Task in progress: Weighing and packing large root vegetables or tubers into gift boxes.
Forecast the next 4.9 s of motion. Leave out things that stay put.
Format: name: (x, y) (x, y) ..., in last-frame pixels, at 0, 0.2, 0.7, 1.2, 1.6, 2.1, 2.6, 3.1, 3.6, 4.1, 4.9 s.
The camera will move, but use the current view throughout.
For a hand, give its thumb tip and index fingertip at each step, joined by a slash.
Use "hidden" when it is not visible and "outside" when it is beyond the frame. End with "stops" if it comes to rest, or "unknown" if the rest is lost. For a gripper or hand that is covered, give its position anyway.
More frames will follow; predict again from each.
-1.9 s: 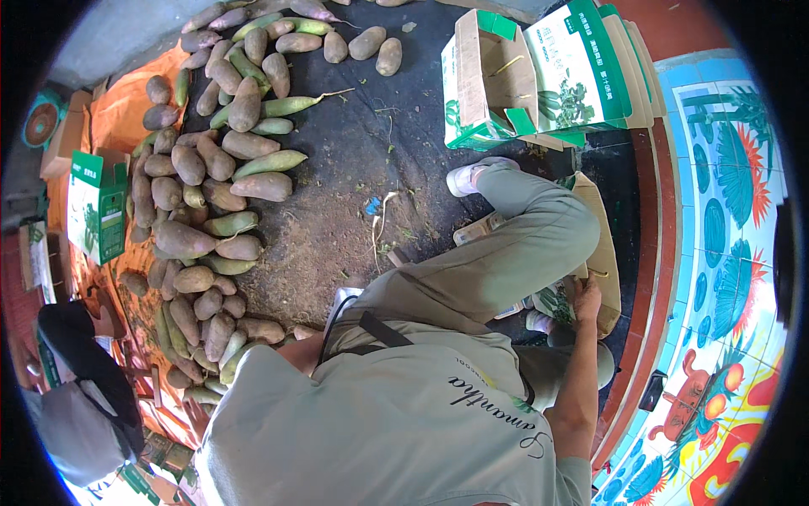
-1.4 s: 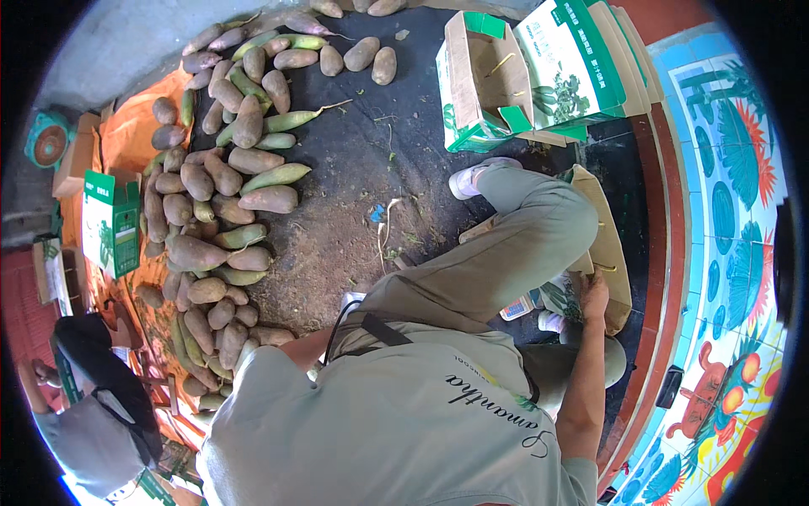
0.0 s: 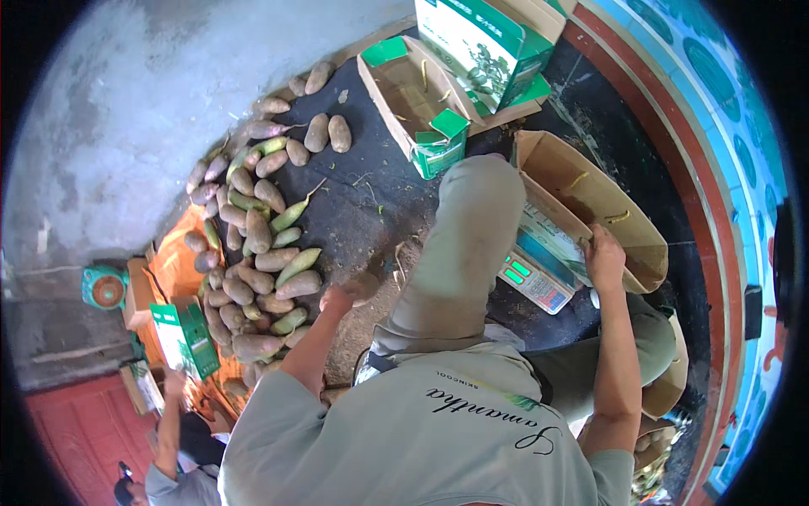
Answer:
large brown tuber: (358, 288) (351, 266) (428, 90) (576, 198) (578, 211) hidden hidden hidden hidden hidden hidden
long green radish: hidden hidden hidden hidden hidden hidden hidden (343, 338) (343, 338) (343, 338) (368, 327)
left hand: (360, 295)/(342, 286) (345, 267)/(333, 267) (402, 107)/(391, 102) (577, 190)/(558, 175) (577, 208)/(566, 197) (554, 158)/(560, 152) (382, 300)/(379, 297) (381, 360)/(380, 356) (361, 360)/(350, 340) (363, 361)/(354, 342) (375, 329)/(361, 320)

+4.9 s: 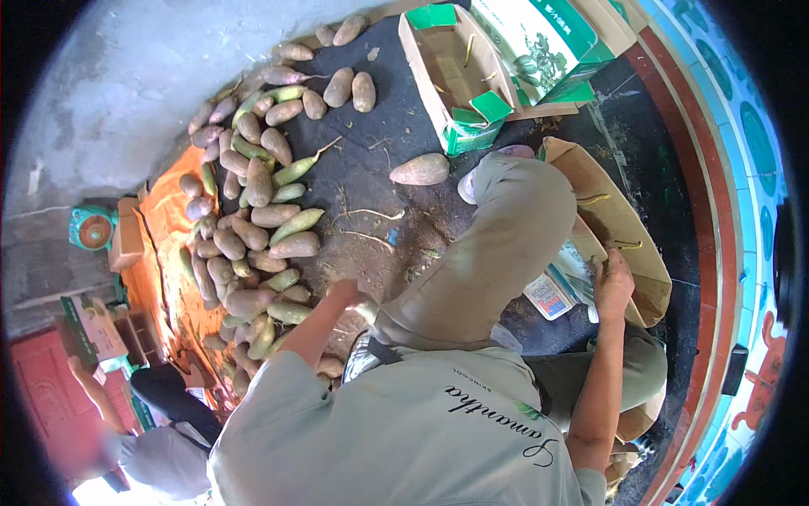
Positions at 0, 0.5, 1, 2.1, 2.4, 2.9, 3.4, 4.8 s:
long green radish: (364, 305) (441, 113) (633, 239) (614, 259) stops
tapered pinkish-brown tuber: (421, 170) (421, 170) (421, 170) (421, 171) (420, 174) (421, 185) (413, 193) (590, 222)
left hand: (368, 303)/(354, 291) (379, 132)/(361, 112) (629, 229)/(630, 201) (409, 165)/(401, 155) (413, 192)/(400, 167) (424, 207)/(404, 187) (419, 202)/(414, 210) (596, 219)/(601, 206)
right hand: (601, 262)/(611, 252) (593, 262)/(600, 258) (592, 259)/(597, 254) (596, 267)/(602, 257) (598, 269)/(604, 258) (598, 270)/(603, 261) (591, 271)/(598, 264) (591, 255)/(593, 254)

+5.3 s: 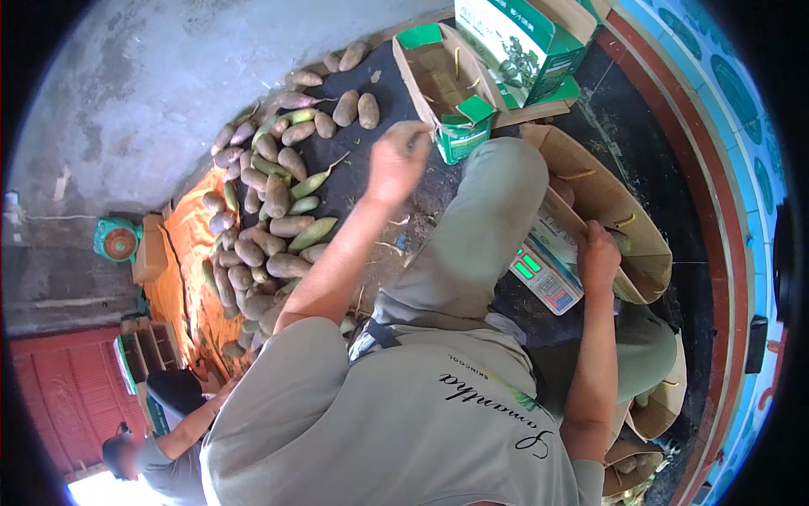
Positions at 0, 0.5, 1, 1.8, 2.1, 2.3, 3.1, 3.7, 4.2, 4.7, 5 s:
oblong reddish-brown tuber: hidden (421, 259) (421, 259) (444, 268) (435, 258) (420, 230) (603, 178) (560, 188) stops
left hand: (425, 139)/(429, 131) (358, 292)/(356, 292) (367, 327)/(365, 314) (432, 283)/(429, 262) (440, 270)/(428, 258) (416, 245)/(412, 240) (592, 191)/(585, 147) (525, 128)/(529, 109) (364, 235)/(360, 234) (360, 313)/(355, 307) (359, 311)/(360, 300)
right hand: (586, 238)/(592, 229) (591, 238)/(598, 227) (594, 241)/(603, 228) (594, 243)/(600, 231) (590, 244)/(597, 231) (583, 244)/(590, 234) (573, 241)/(574, 236) (578, 236)/(580, 232) (586, 233)/(594, 229) (614, 233)/(620, 238) (616, 236)/(621, 242)

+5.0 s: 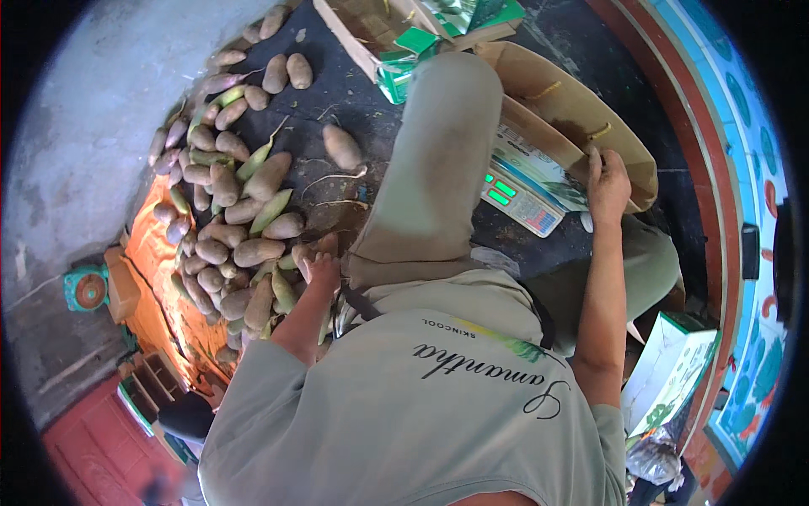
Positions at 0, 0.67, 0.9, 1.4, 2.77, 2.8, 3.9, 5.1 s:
long brown tuber: (322, 250) (301, 253) (304, 194) (483, 19) (581, 153) stops
left hand: (338, 278)/(336, 266) (312, 256)/(290, 253) (300, 199)/(285, 194) (464, 22)/outside (369, 44)/(372, 42) (359, 58)/(360, 56) (331, 240)/(335, 233) unknown
right hand: (596, 151)/(602, 156) (591, 149)/(596, 153) (597, 150)/(598, 150) (657, 166)/(656, 164) (658, 169)/(652, 167) (655, 167)/(649, 166) (599, 156)/(599, 164) (602, 160)/(602, 163)

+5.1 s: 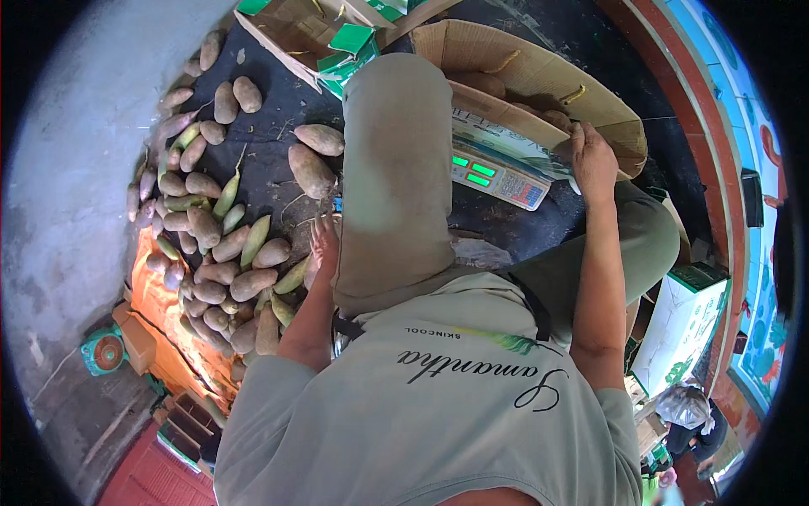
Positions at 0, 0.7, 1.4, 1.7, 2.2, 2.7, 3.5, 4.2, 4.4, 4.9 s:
oval pinkish-brown tuber: (320, 139) (320, 139) (320, 139) (320, 139) (320, 139) (320, 139) (324, 148) (266, 48) (407, 8) (466, 72)
right hand: (580, 127)/(581, 129) (579, 127)/(579, 130) (579, 127)/(580, 129) (582, 130)/(581, 129) (588, 129)/(583, 129) (590, 133)/(586, 136) (583, 143)/(583, 142) (561, 128)/(563, 133) (555, 126)/(556, 133) (550, 126)/(554, 130)

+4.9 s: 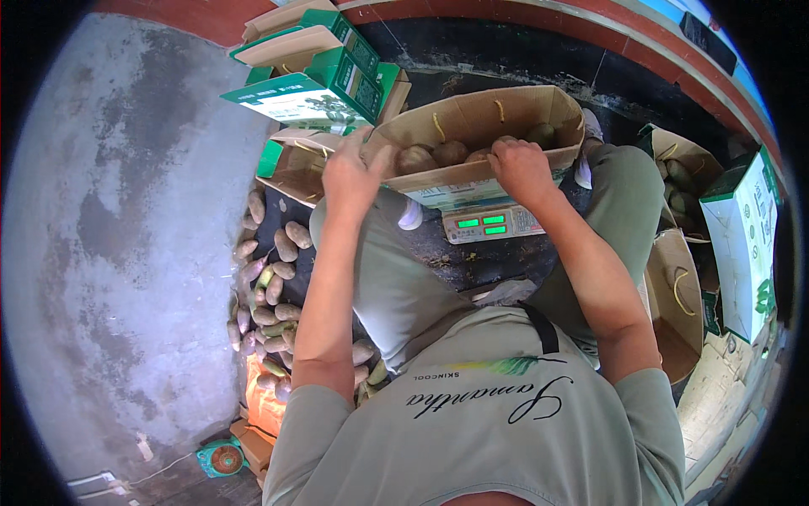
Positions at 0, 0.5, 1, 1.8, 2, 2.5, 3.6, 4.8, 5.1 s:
green and white cardboard gift box: (671, 304) (671, 304) (665, 308) (667, 306) (664, 305) (712, 243) (448, 29) (148, 198) (166, 216)
left hand: (388, 151)/(369, 129) (354, 152)/(349, 144) (357, 149)/(355, 142) (366, 150)/(364, 143) (371, 148)/(367, 142) (369, 152)/(366, 143) (377, 161)/(371, 151) (351, 134)/(272, 143) (244, 207)/(213, 214)
right hand: (494, 157)/(502, 158) (587, 130)/(587, 121) (665, 253)/(671, 253) (649, 287)/(654, 283) (667, 283)/(674, 281) (737, 277)/(747, 261) (500, 42)/(491, 27) (215, 199)/(202, 179) (212, 242)/(183, 226)

